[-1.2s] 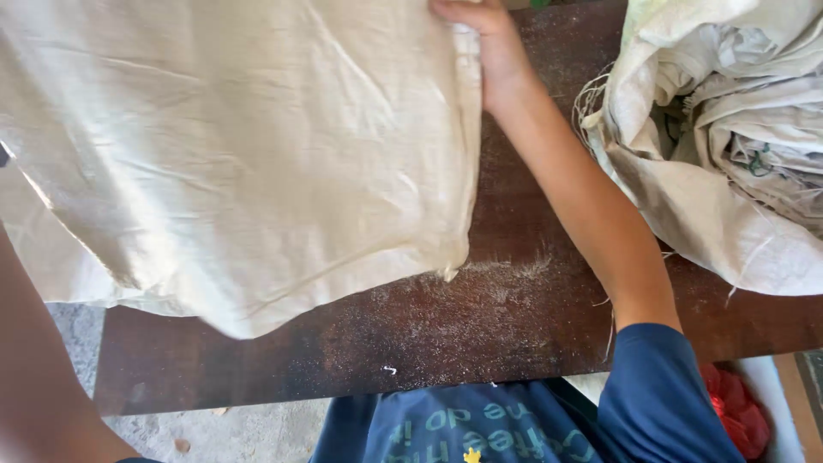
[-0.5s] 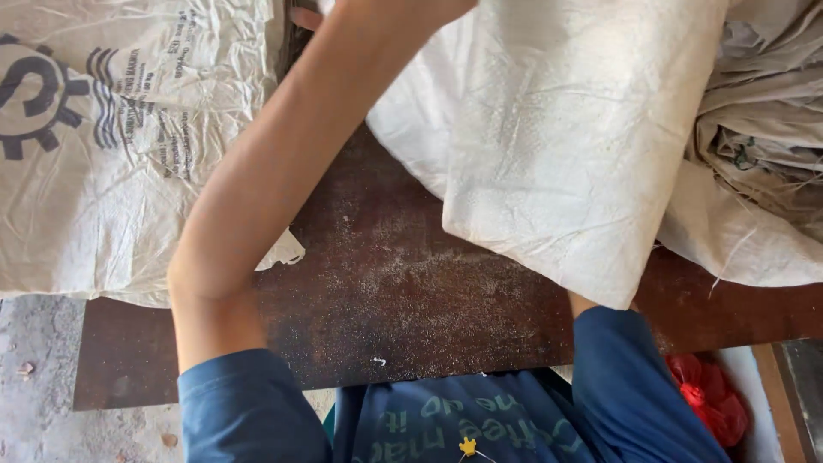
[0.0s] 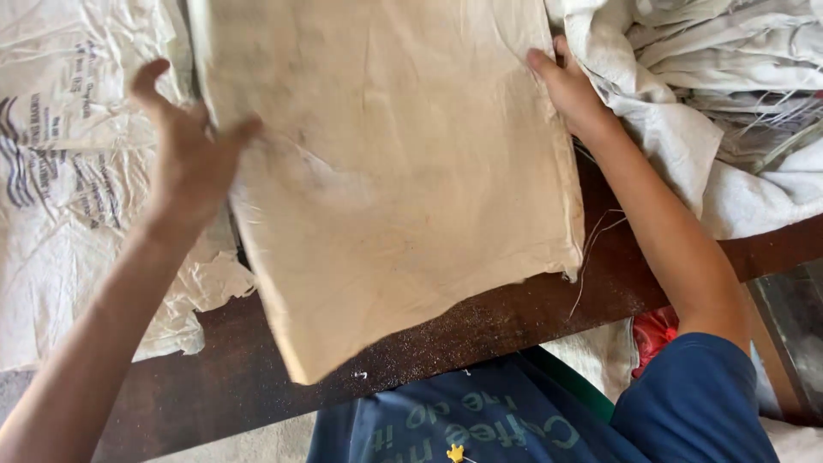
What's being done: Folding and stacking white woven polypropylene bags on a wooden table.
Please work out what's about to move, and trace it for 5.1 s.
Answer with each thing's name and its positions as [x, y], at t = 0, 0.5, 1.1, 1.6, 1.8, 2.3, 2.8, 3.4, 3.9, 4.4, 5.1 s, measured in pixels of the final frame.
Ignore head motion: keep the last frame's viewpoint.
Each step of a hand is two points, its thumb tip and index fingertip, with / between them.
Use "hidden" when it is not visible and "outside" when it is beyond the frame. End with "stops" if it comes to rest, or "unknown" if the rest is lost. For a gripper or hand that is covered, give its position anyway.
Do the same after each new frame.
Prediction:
plain white woven bag: [392, 161] [409, 180] [420, 187] [413, 200] [412, 195] [391, 103] [386, 121] [385, 131] [379, 135] [376, 132] [382, 127]
left hand: [239, 103]/[184, 55] [259, 206]/[283, 183] [256, 209]/[271, 195] [257, 221]/[269, 208] [257, 222]/[266, 213] [267, 176]/[232, 149] [358, 162]/[317, 115] [344, 174]/[325, 92] [396, 296]/[387, 245] [387, 295]/[390, 253] [373, 271]/[381, 255]
right hand: [526, 60]/[528, 50] [546, 91]/[530, 77] [535, 138]/[515, 137] [536, 176]/[512, 154] [530, 172]/[516, 157] [507, 115]/[515, 109] [489, 207]/[518, 208] [448, 220]/[441, 169] [465, 248]/[430, 216] [449, 225]/[436, 219] [451, 230]/[434, 220]

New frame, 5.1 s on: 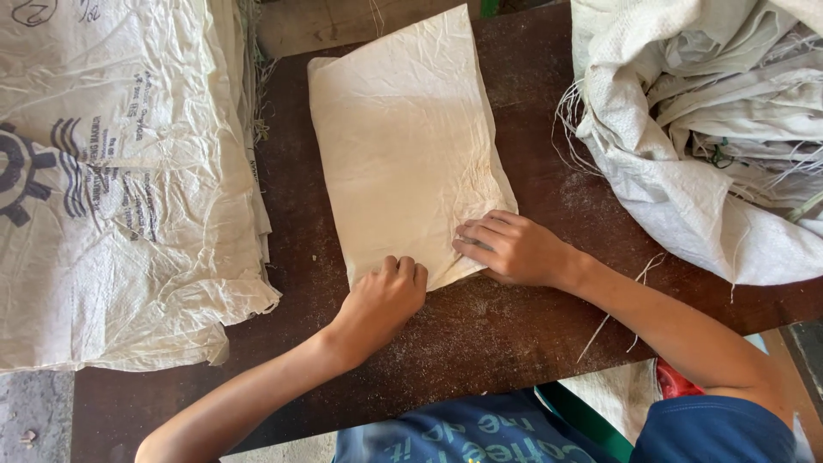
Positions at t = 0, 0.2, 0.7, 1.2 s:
left hand: [395, 289]/[403, 274] [391, 276]/[399, 264] [385, 271]/[391, 249] [380, 278]/[398, 217]
right hand: [472, 253]/[457, 242] [473, 261]/[454, 242] [450, 250]/[446, 227] [458, 242]/[448, 226]

